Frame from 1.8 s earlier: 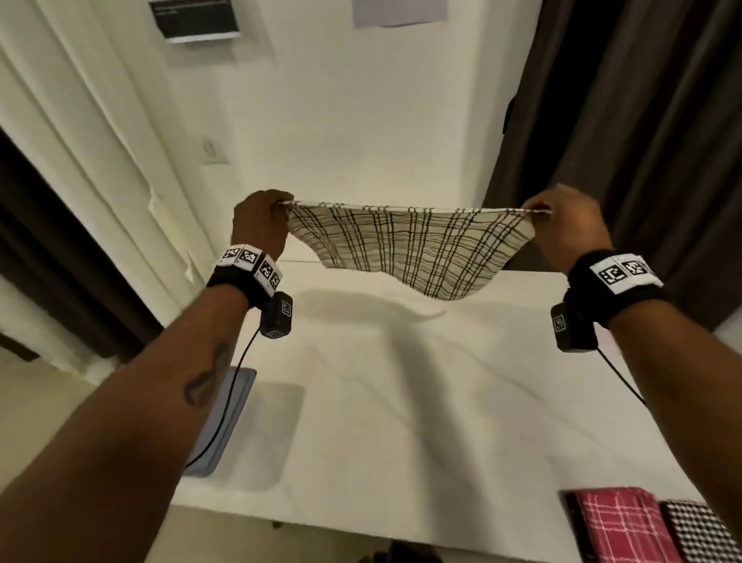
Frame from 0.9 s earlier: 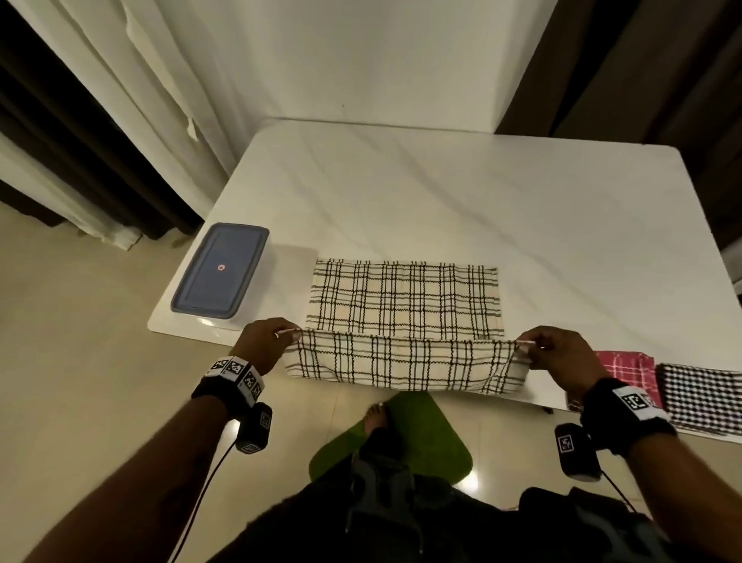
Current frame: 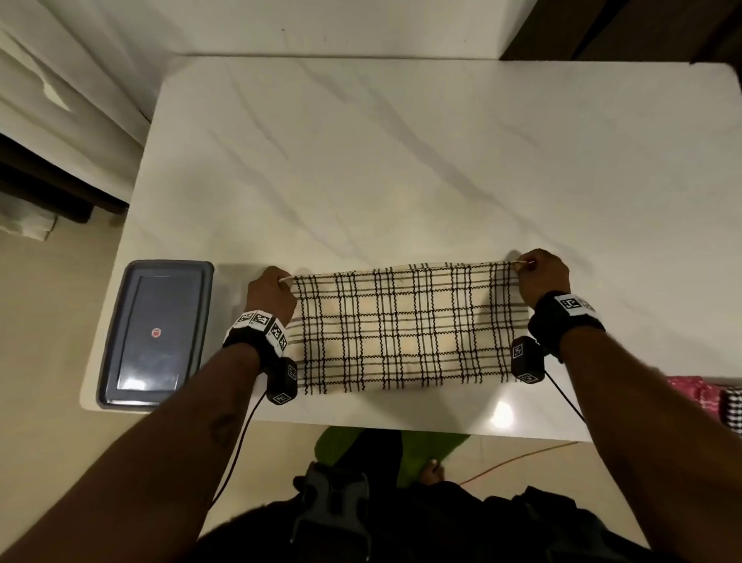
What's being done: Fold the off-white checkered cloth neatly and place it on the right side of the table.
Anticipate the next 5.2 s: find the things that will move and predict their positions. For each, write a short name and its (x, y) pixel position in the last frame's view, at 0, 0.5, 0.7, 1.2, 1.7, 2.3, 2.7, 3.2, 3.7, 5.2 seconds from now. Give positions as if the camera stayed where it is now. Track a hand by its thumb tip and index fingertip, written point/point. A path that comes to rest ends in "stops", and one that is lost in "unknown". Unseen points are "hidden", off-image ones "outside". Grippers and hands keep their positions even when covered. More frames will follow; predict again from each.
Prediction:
off-white checkered cloth: (406, 326) (406, 326) (402, 325) (399, 323) (407, 323) (405, 326) (414, 299) (428, 293) (430, 322) (441, 345)
left hand: (282, 282)/(289, 282) (288, 282)/(282, 270) (365, 305)/(370, 277) (322, 318)/(303, 283) (368, 363)/(352, 322) (326, 343)/(318, 324) (363, 380)/(369, 368) (359, 381)/(377, 355) (370, 461)/(374, 429) (380, 303)/(379, 293)
right hand: (522, 265)/(519, 267) (518, 275)/(524, 259) (431, 299)/(432, 266) (466, 299)/(491, 265) (425, 363)/(447, 319) (465, 337)/(479, 320) (428, 263)/(439, 234) (446, 317)/(441, 285) (511, 453)/(489, 421) (514, 307)/(507, 306)

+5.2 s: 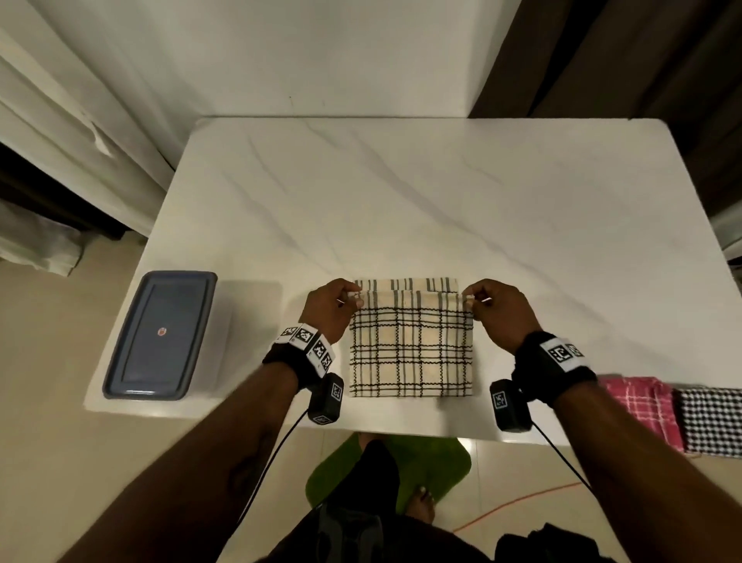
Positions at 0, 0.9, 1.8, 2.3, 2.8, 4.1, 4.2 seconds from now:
off-white checkered cloth: (412, 340) (409, 326) (410, 324) (412, 327) (415, 368) stops
left hand: (359, 303)/(358, 295) (361, 278)/(356, 273) (389, 343)/(387, 309) (400, 370)/(397, 336) (384, 430)/(370, 382) (375, 351)/(367, 355) (374, 354)/(364, 356)
right hand: (474, 305)/(466, 303) (460, 277)/(460, 269) (422, 348)/(430, 312) (413, 372)/(422, 334) (439, 443)/(450, 380) (475, 364)/(476, 375) (475, 364)/(476, 375)

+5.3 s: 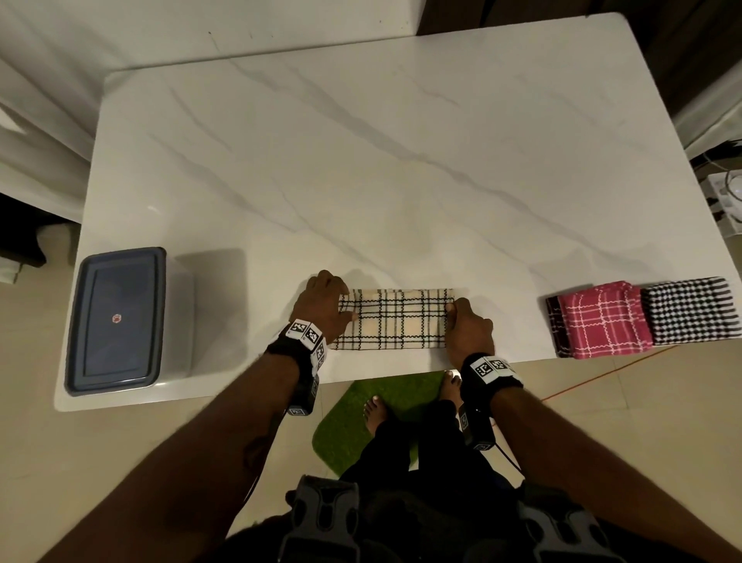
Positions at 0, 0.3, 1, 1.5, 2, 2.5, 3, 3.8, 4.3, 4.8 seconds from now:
off-white checkered cloth: (395, 319) (395, 317) (395, 316) (389, 315) (381, 314) (371, 325) (375, 322) (373, 299) (365, 292) (359, 291)
left hand: (354, 316)/(343, 298) (351, 299)/(344, 293) (339, 291)/(323, 276) (356, 327)/(348, 291) (328, 292)/(349, 251) (338, 383)/(364, 336) (359, 363)/(363, 339) (350, 293)/(339, 301) (350, 279)/(344, 301) (346, 292)/(337, 284)
right hand: (453, 306)/(456, 313) (452, 307)/(456, 313) (451, 306)/(460, 301) (400, 337)/(409, 291) (409, 366)/(422, 338) (402, 398)/(386, 332) (406, 353)/(391, 333) (395, 286)/(400, 299) (357, 321)/(361, 281) (356, 311)/(368, 269)

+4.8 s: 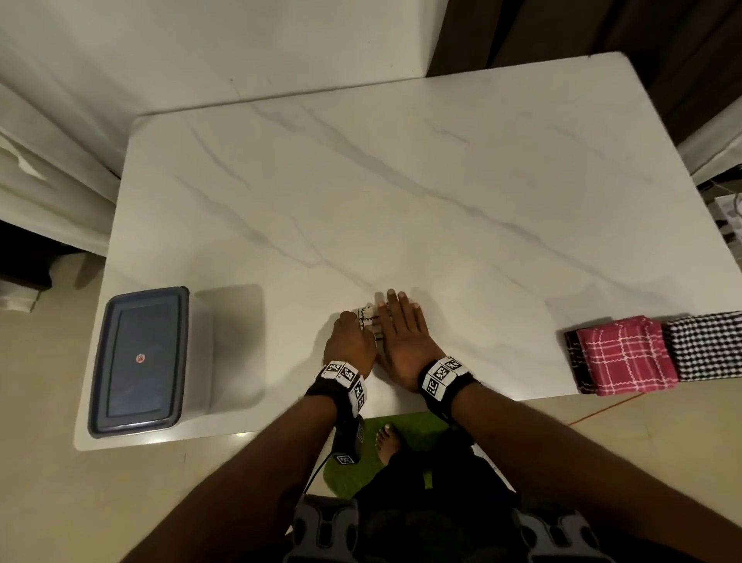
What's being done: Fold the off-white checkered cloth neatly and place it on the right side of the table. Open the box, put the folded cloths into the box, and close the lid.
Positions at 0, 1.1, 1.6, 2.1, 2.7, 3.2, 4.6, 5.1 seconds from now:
off-white checkered cloth: (378, 327) (556, 357) (619, 352) (619, 349) (657, 353) (643, 355) stops
clear plastic box: (195, 358) (195, 358) (195, 358) (195, 358) (195, 358) (195, 358) (449, 323) (454, 317)
blue-grey box lid: (140, 359) (140, 359) (140, 359) (140, 359) (140, 359) (140, 359) (437, 308) (447, 300)
left hand: (365, 328)/(356, 319) (557, 362)/(557, 344) (641, 352)/(613, 347) (597, 340)/(585, 338) (498, 345)/(503, 347) (277, 348)/(271, 332) (410, 310)/(373, 289) (425, 294)/(393, 281)
right hand: (376, 348)/(386, 305) (585, 349)/(585, 339) (664, 353)/(665, 326) (610, 367)/(619, 325) (594, 356)/(606, 312) (402, 379)/(387, 334) (506, 317)/(519, 316) (515, 309)/(527, 314)

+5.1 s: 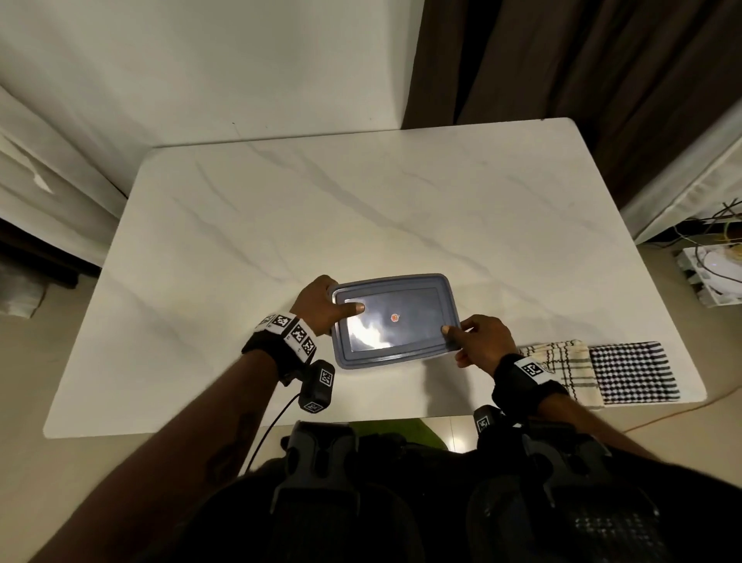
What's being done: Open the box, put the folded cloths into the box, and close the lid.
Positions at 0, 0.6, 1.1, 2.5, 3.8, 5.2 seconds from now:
off-white checkered cloth: (565, 371) (565, 371) (565, 371) (530, 372) (362, 322) (337, 314)
pink plaid cloth stack: (532, 367) (532, 367) (532, 367) (498, 408) (363, 356) (371, 339)
clear plastic box: (398, 332) (376, 317) stops
blue-grey box lid: (394, 318) (278, 254) (268, 303) (264, 312) stops
left hand: (364, 307)/(340, 295) (255, 286)/(256, 283) (273, 328)/(274, 320) (522, 369)/(518, 373) (317, 321)/(315, 321) (620, 344)/(594, 332)
right hand: (444, 325)/(459, 332) (405, 342)/(439, 306) (411, 339)/(443, 305) (541, 375)/(531, 363) (358, 306)/(364, 313) (643, 379)/(624, 394)

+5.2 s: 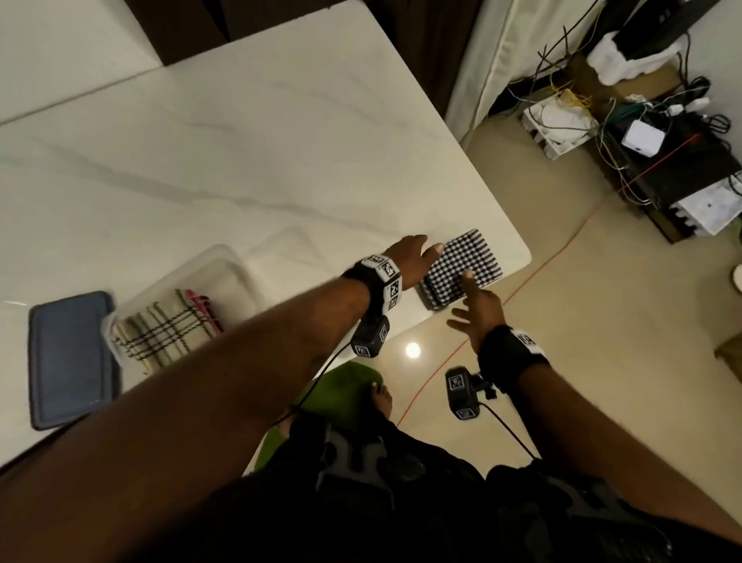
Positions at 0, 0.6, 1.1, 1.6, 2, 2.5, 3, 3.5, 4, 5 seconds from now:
black-and-white gingham cloth: (460, 268) (391, 282) (206, 292) (217, 296) (206, 304) (220, 299) (211, 303) (211, 305) (211, 305) hidden
clear plastic box: (185, 316) (185, 316) (185, 316) (185, 316) (185, 316) (185, 316) (185, 316) (185, 321) (179, 324) (197, 328)
blue-grey box lid: (72, 359) (72, 359) (72, 359) (72, 359) (72, 359) (72, 359) (72, 359) (76, 356) (13, 278) (191, 311)
left hand: (438, 247)/(422, 241) (383, 295)/(368, 291) (193, 306)/(193, 302) (187, 311)/(183, 313) (178, 321)/(178, 320) (170, 329)/(177, 312) (166, 334)/(175, 318) (110, 402)/(31, 410) outside (96, 329)/(107, 339)
right hand: (466, 272)/(463, 288) (392, 291)/(395, 281) (196, 297)/(203, 293) (220, 300)/(235, 289) (213, 302)/(223, 282) (204, 325)/(194, 285) (207, 335)/(184, 300) (216, 326)/(228, 269) (204, 311)/(222, 263) (252, 301)/(256, 295)

